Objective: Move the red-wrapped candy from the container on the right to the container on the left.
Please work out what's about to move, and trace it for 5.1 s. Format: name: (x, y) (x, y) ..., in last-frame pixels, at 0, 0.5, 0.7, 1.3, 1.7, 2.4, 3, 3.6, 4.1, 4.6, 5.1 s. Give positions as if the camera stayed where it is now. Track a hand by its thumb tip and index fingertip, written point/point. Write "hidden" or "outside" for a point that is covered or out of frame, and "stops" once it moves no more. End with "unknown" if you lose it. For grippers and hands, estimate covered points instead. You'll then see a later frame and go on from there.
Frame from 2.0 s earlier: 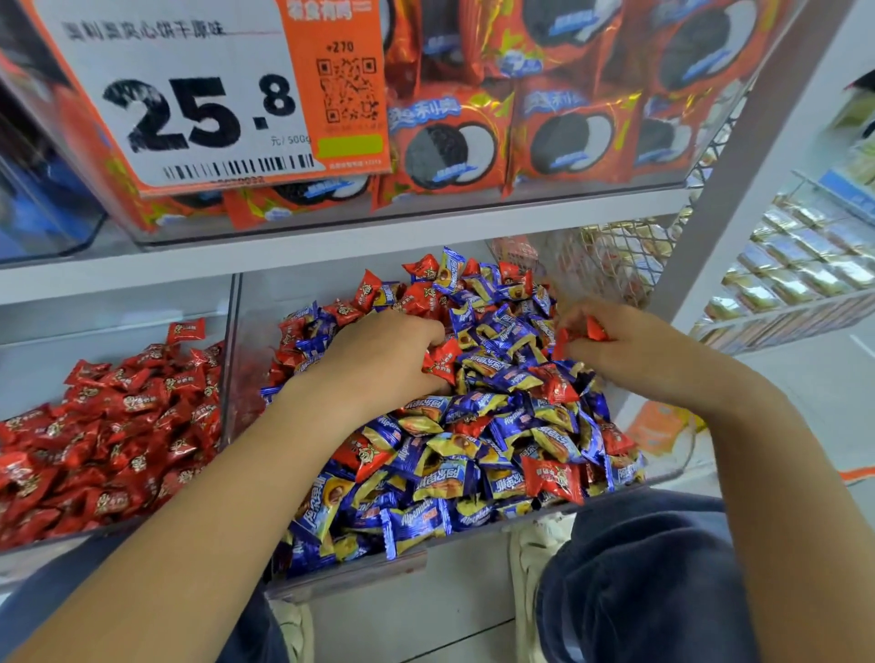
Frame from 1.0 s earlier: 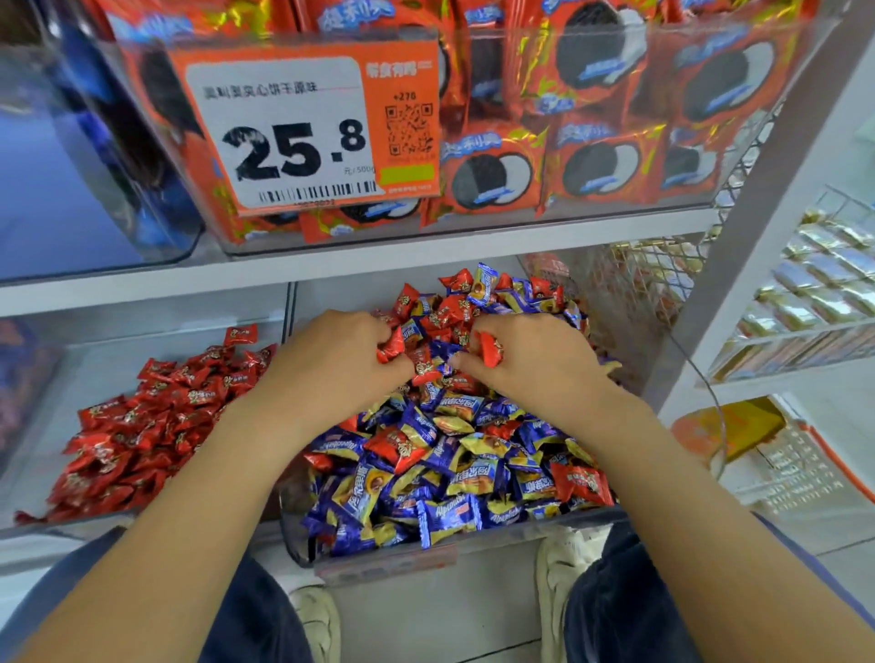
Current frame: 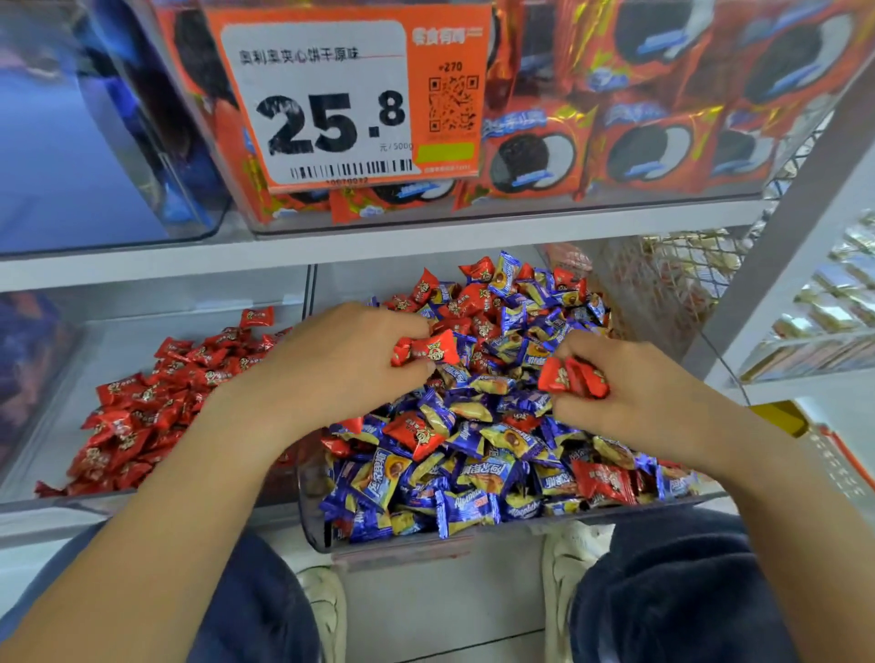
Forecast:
handful of red-wrapped candies: (425, 350) (424, 428) (439, 435) (424, 381) (424, 382) (209, 339) hidden hidden hidden hidden hidden
handful of red-wrapped candies: (571, 377) (546, 429) (538, 410) (526, 409) (509, 412) (418, 337) hidden hidden hidden hidden hidden
left hand: (448, 352)/(444, 333) (436, 421)/(428, 412) (447, 429)/(447, 416) (441, 386)/(446, 358) (441, 384)/(440, 366) (252, 349)/(211, 378) (48, 321)/(116, 339) (341, 342)/(316, 292) (320, 359)/(336, 288) (326, 355)/(328, 285) (330, 352)/(326, 282)
right hand: (542, 402)/(554, 387) (529, 436)/(480, 390) (518, 414)/(501, 380) (503, 415)/(504, 398) (494, 420)/(505, 399) (379, 364)/(388, 361) (211, 396)/(201, 365) (427, 383)/(419, 353) (354, 383)/(371, 362) (523, 332)/(515, 323) (346, 502)/(327, 454)

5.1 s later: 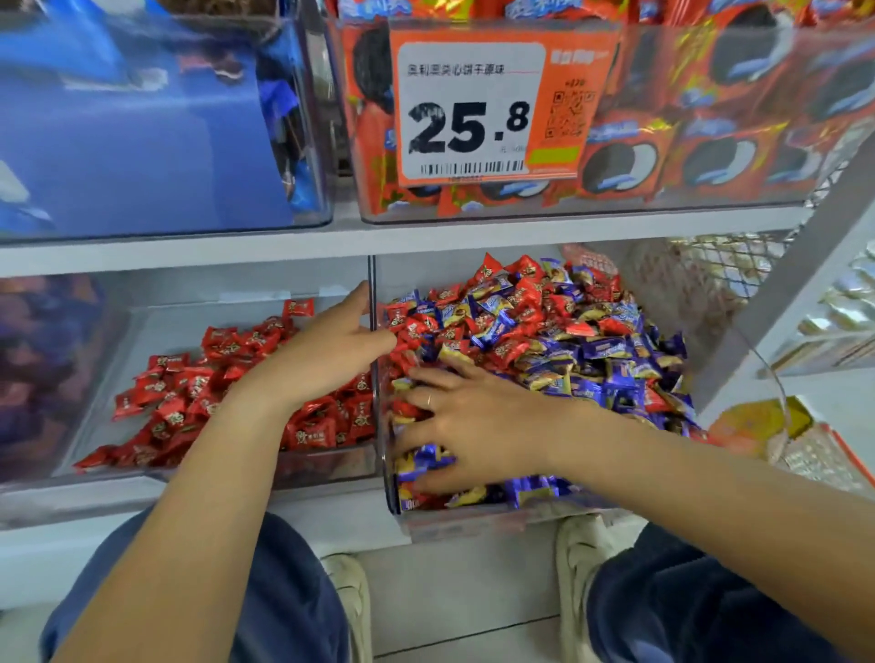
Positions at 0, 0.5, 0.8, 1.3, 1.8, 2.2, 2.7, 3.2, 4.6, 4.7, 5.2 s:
handful of red-wrapped candies: hidden hidden hidden hidden hidden hidden (563, 333) (561, 340) (494, 402) (496, 391) (475, 375)
handful of red-wrapped candies: hidden hidden hidden hidden hidden hidden (639, 338) hidden (647, 412) (642, 409) (678, 333)
left hand: (402, 337)/(387, 273) (404, 336)/(393, 272) (400, 334)/(404, 275) (401, 337)/(392, 273) (399, 328)/(371, 265) (533, 311)/(547, 289) (577, 331)/(581, 320) (608, 336)/(558, 350) (529, 397)/(481, 380) (528, 414)/(478, 388) (490, 403)/(450, 388)
right hand: (414, 477)/(388, 434) (541, 345)/(541, 325) (473, 434)/(450, 403) (458, 408)/(430, 375) (561, 353)/(555, 334) (644, 309)/(632, 301) (618, 339)/(605, 326) (675, 291)/(667, 328) (615, 433)/(637, 408) (608, 429)/(630, 405) (638, 320)/(654, 351)

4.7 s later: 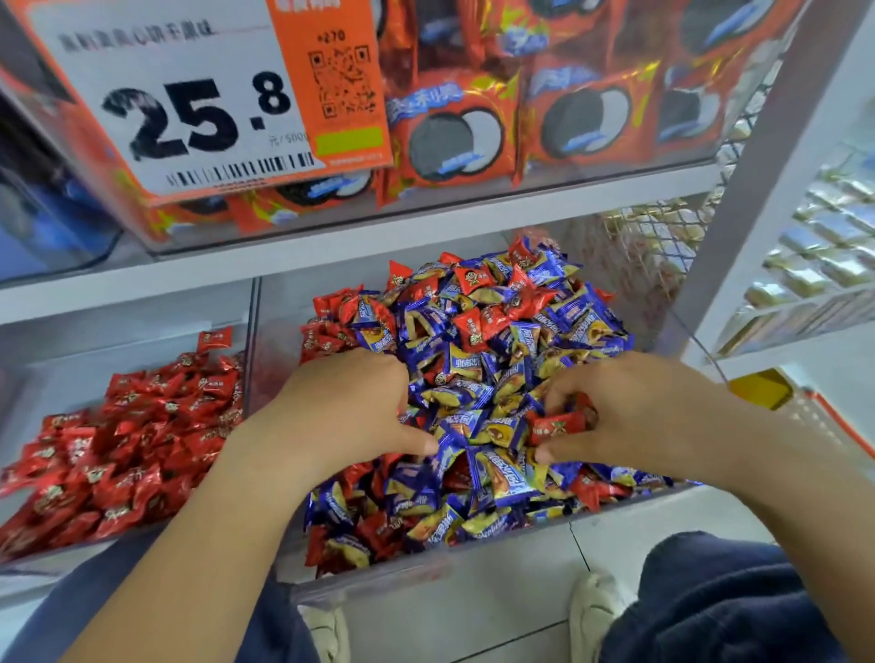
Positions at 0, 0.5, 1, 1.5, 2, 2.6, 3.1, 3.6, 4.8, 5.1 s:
handful of red-wrapped candies: (407, 417) (389, 399) (393, 350) (489, 322) (498, 323) (465, 315) (268, 358) (70, 417) hidden hidden
handful of red-wrapped candies: (562, 424) (595, 328) (550, 305) (560, 294) (548, 287) (539, 300) (437, 354) hidden hidden hidden
left hand: (443, 441)/(390, 415) (410, 428)/(360, 419) (411, 347)/(374, 372) (491, 324)/(480, 280) (502, 323)/(492, 322) (470, 313)/(452, 320) (309, 369)/(294, 389) (104, 418)/(101, 425) (354, 284)/(341, 303) (374, 278)/(380, 308)
right hand: (523, 454)/(550, 419) (545, 320)/(576, 351) (510, 309)/(517, 259) (547, 310)/(550, 294) (528, 299)/(526, 261) (522, 300)/(517, 278) (447, 337)/(441, 346) (120, 416)/(94, 347) (502, 351)/(495, 312) (507, 353)/(498, 304)

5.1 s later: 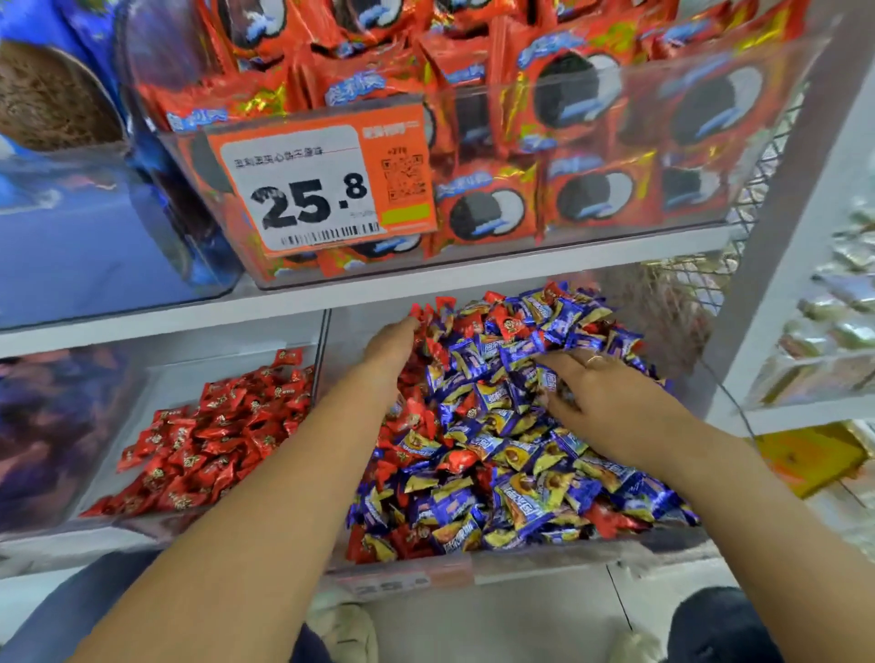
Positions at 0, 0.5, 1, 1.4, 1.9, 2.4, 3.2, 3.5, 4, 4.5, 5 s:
handful of red-wrapped candies: hidden (574, 406) (461, 379) (504, 393) (432, 367) (443, 451) (407, 422) (450, 397) (442, 360) (477, 380) (164, 408)
handful of red-wrapped candies: hidden hidden hidden (544, 407) (530, 422) (554, 398) (493, 455) (552, 395) (521, 368) (520, 381) (444, 397)
left hand: (424, 311)/(429, 338) (581, 396)/(590, 364) (482, 376)/(473, 346) (525, 408)/(519, 365) (451, 359)/(455, 345) (455, 459)/(478, 408) (447, 416)/(409, 432) (459, 371)/(439, 360) (453, 361)/(445, 353) (489, 387)/(475, 378) (193, 403)/(201, 397)
right hand: (538, 384)/(533, 340) (616, 400)/(608, 371) (529, 473)/(522, 410) (579, 431)/(546, 419) (517, 429)/(509, 380) (527, 399)/(504, 357) (468, 465)/(488, 427) (534, 396)/(543, 392) (504, 356)/(495, 337) (511, 367)/(517, 366) (414, 396)/(407, 401)

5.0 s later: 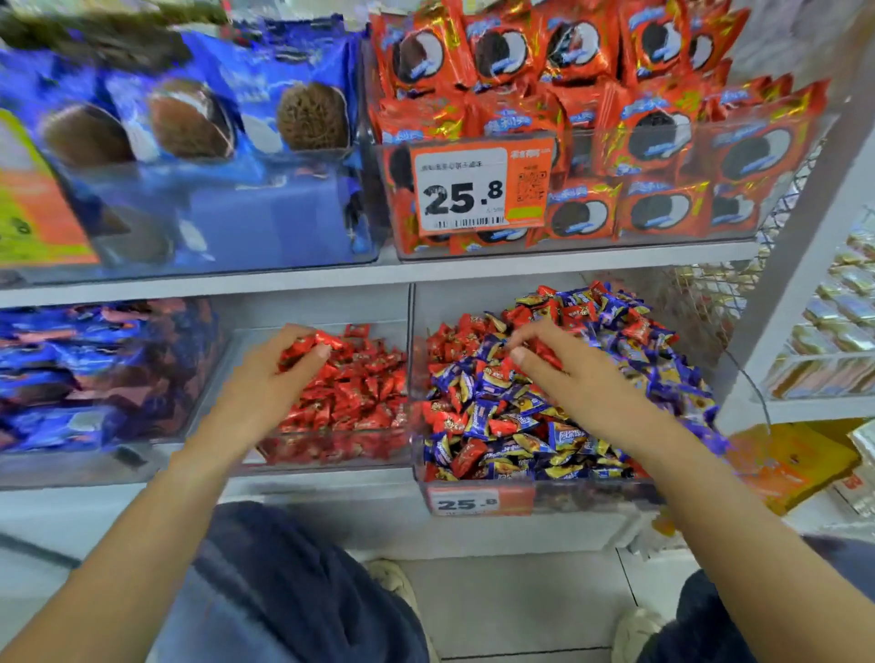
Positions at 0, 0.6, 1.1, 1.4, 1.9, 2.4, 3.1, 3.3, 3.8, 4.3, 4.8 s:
handful of red-wrapped candies: hidden hidden hidden hidden hidden hidden (588, 360) (584, 371) (484, 361) (486, 392) (521, 405)
handful of red-wrapped candies: hidden hidden hidden hidden hidden hidden (665, 370) (679, 346) (554, 385) (557, 385) (596, 358)
left hand: (332, 346)/(337, 342) (271, 345)/(284, 341) (517, 342)/(494, 313) (484, 305)/(456, 323) (589, 299)/(578, 296) (540, 337)/(550, 320) (615, 369)/(600, 346) (598, 382)/(611, 361) (510, 362)/(482, 364) (502, 393)/(494, 369) (538, 418)/(531, 373)
right hand: (511, 350)/(504, 355) (398, 353)/(386, 350) (637, 337)/(627, 335) (613, 363)/(614, 343) (611, 370)/(615, 361) (685, 367)/(658, 350) (656, 380)/(630, 346) (683, 356)/(645, 338) (523, 410)/(526, 341) (542, 384)/(544, 372) (585, 358)/(581, 341)

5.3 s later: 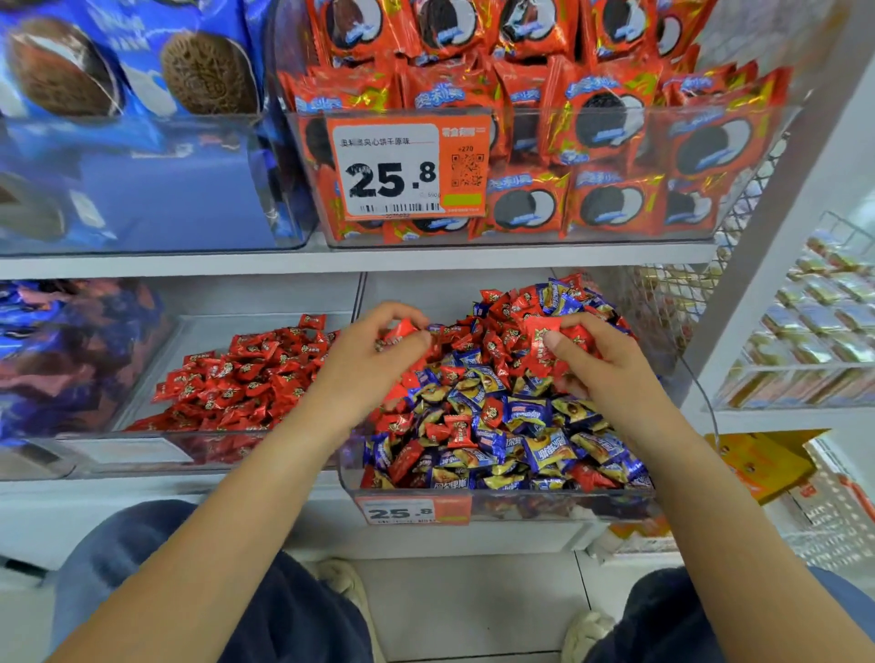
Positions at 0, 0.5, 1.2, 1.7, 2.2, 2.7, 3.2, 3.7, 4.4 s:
handful of red-wrapped candies: (399, 336) (219, 338) hidden hidden hidden hidden hidden hidden hidden
handful of red-wrapped candies: (554, 342) (288, 323) hidden hidden hidden hidden hidden hidden hidden
handful of red-wrapped candies: hidden hidden hidden hidden (507, 384) (446, 359) (429, 383) (451, 373) (477, 362)
handful of red-wrapped candies: hidden hidden hidden hidden hidden hidden (478, 418) (575, 371) (585, 380)
left hand: (429, 331)/(434, 322) (253, 334)/(239, 333) (342, 356)/(370, 346) (413, 431)/(422, 368) (515, 391)/(525, 326) (456, 361)/(472, 337) (440, 349)/(427, 375) (445, 392)/(420, 363) (494, 364)/(474, 356)
right hand: (548, 330)/(542, 333) (279, 325)/(275, 323) (528, 372)/(509, 365) (545, 399)/(538, 376) (571, 378)/(562, 363) (510, 412)/(519, 396) (473, 427)/(456, 395) (551, 376)/(548, 367) (575, 383)/(588, 370)

